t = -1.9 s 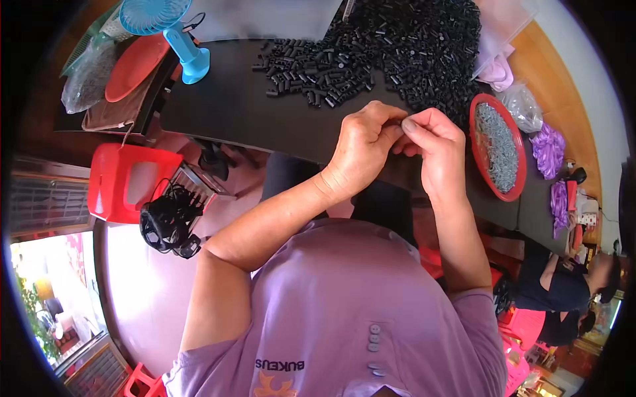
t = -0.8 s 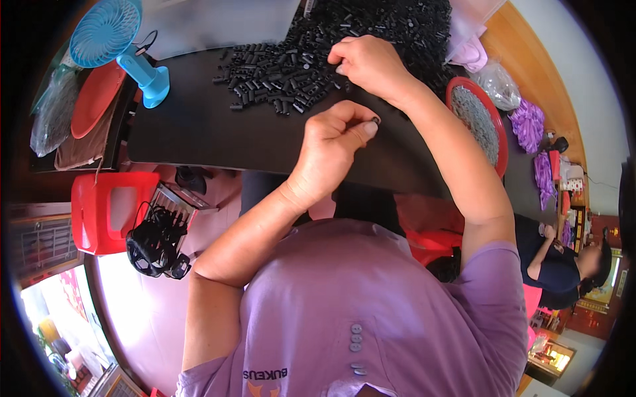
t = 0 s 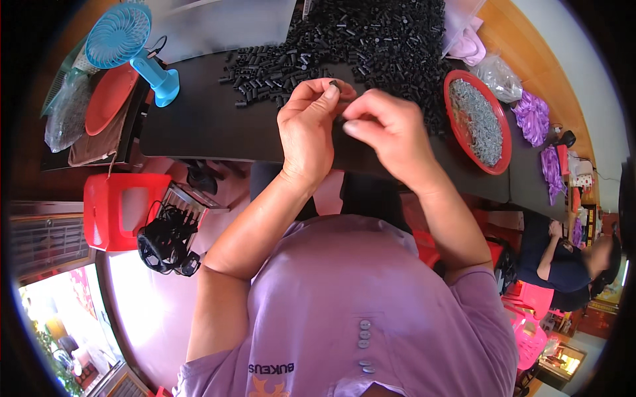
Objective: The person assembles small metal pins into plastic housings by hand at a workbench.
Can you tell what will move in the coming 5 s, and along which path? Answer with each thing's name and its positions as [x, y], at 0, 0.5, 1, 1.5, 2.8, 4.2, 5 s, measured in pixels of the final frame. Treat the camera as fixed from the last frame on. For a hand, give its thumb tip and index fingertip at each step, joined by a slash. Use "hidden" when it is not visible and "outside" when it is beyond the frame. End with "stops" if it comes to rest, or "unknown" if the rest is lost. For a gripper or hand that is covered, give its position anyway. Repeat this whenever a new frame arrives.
small black plastic housing: [334, 84] [332, 82] [330, 84] [352, 91] [363, 102] [370, 104] [375, 111]
left hand: [332, 86]/[338, 84] [328, 84]/[337, 86] [325, 85]/[335, 87] [348, 94]/[350, 92] [361, 105]/[361, 102] [360, 103]/[366, 103] [367, 109]/[369, 111]
right hand: [352, 124]/[352, 117] [333, 131]/[327, 122] [326, 137]/[323, 131] [371, 84]/[363, 79] [369, 91]/[369, 91] [369, 114]/[372, 92] [372, 119]/[376, 102]

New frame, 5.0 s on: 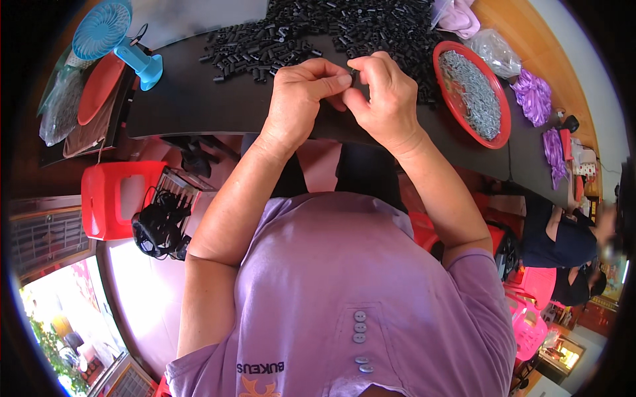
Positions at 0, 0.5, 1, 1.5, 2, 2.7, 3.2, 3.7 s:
small black plastic housing: [355, 77] [358, 82] [354, 81] [355, 75] [358, 85] outside hidden hidden
left hand: [345, 76]/[348, 78] [345, 79]/[351, 80] [343, 79]/[351, 81] [348, 77]/[353, 79] [345, 77]/[353, 80] outside [360, 70]/[360, 58] [365, 105]/[367, 96]
right hand: [352, 87]/[355, 68] [354, 88]/[362, 74] [352, 87]/[359, 76] [354, 86]/[358, 67] [357, 91]/[366, 83] [464, 90]/[468, 85] [446, 95]/[442, 87] [446, 93]/[444, 89]

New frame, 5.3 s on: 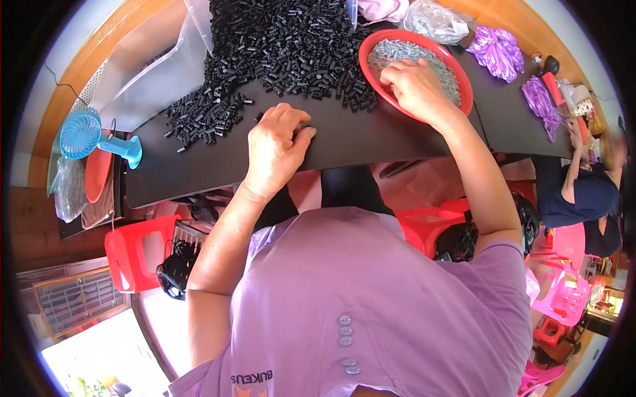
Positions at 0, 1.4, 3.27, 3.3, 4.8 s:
left hand: [307, 132]/[304, 124] [307, 133]/[305, 124] [346, 129]/[348, 132] [342, 130]/[344, 134] [279, 126]/[282, 125]
right hand: [396, 86]/[389, 83] [396, 81]/[397, 77] [385, 103]/[384, 97] [380, 105]/[379, 97] [286, 119]/[284, 114]

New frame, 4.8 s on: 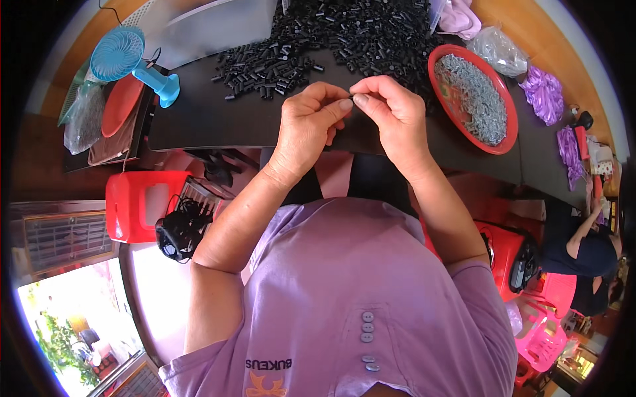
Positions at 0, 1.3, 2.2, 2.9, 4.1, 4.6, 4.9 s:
small black plastic housing: hidden [355, 109] [355, 112] [355, 114] [350, 108] [343, 95] [333, 89]
left hand: [347, 102]/[348, 102] [351, 115]/[355, 110] [354, 117]/[352, 116] [351, 117]/[355, 110] [349, 110]/[350, 109] [341, 97]/[343, 99] [329, 90]/[333, 90]
right hand: [358, 97]/[358, 91] [362, 52]/[353, 41] [356, 54]/[347, 47] [350, 56]/[343, 51] [335, 63]/[333, 58] [335, 58]/[337, 54] [348, 65]/[351, 64]

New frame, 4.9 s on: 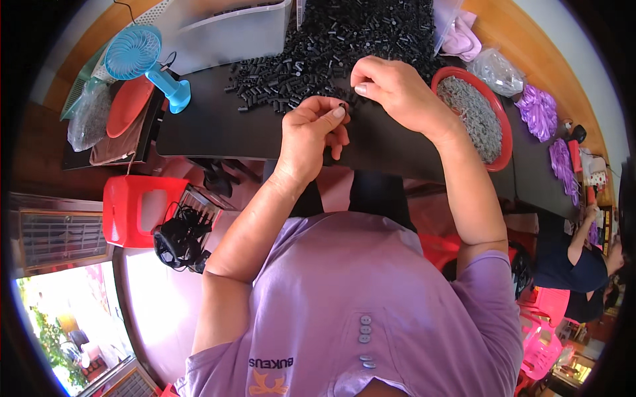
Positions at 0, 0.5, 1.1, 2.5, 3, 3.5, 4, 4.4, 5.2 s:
small black plastic housing: [344, 107] [353, 114] [355, 114] [352, 111] [355, 116] [354, 116] [359, 115] stops
left hand: [340, 108]/[344, 108] [350, 116]/[350, 114] [352, 118]/[353, 118] [342, 111]/[349, 110] [344, 115]/[351, 116] [346, 114]/[351, 116] [351, 115]/[355, 116] [351, 118]/[353, 116] [348, 117]/[348, 103]
right hand: [360, 85]/[363, 84] [362, 106]/[359, 102] [357, 107]/[355, 107] [354, 118]/[350, 98] [353, 122]/[352, 105] [355, 124]/[350, 105] [358, 121]/[354, 103] [357, 120]/[351, 103] [359, 121]/[356, 100]

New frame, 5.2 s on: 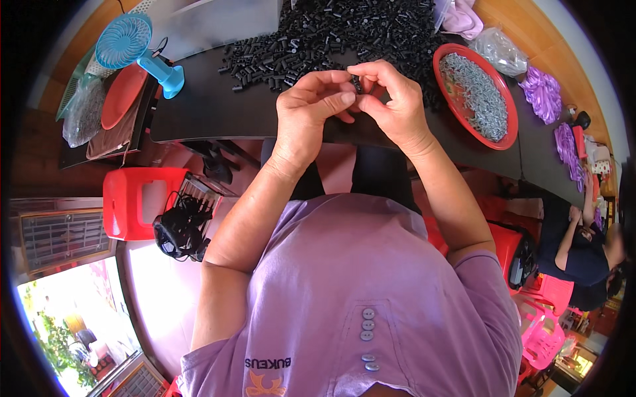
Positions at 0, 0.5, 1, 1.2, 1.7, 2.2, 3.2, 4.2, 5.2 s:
small black plastic housing: [356, 84] [348, 83] [353, 88] [356, 92] [356, 94] [355, 95] [351, 102] [357, 110] [361, 99]
left hand: [346, 91]/[346, 77] [343, 91]/[338, 75] [352, 99]/[345, 77] [361, 107]/[348, 72] [365, 110]/[356, 84] [367, 114]/[360, 84] [368, 116]/[357, 93] [373, 125]/[363, 101] [363, 110]/[361, 97]
right hand: [358, 96]/[354, 73] [359, 96]/[348, 77] [361, 88]/[352, 82] [362, 88]/[353, 80] [364, 89]/[361, 76] [358, 98]/[356, 104] [366, 78]/[359, 97] [368, 100]/[363, 112] [369, 95]/[364, 105]

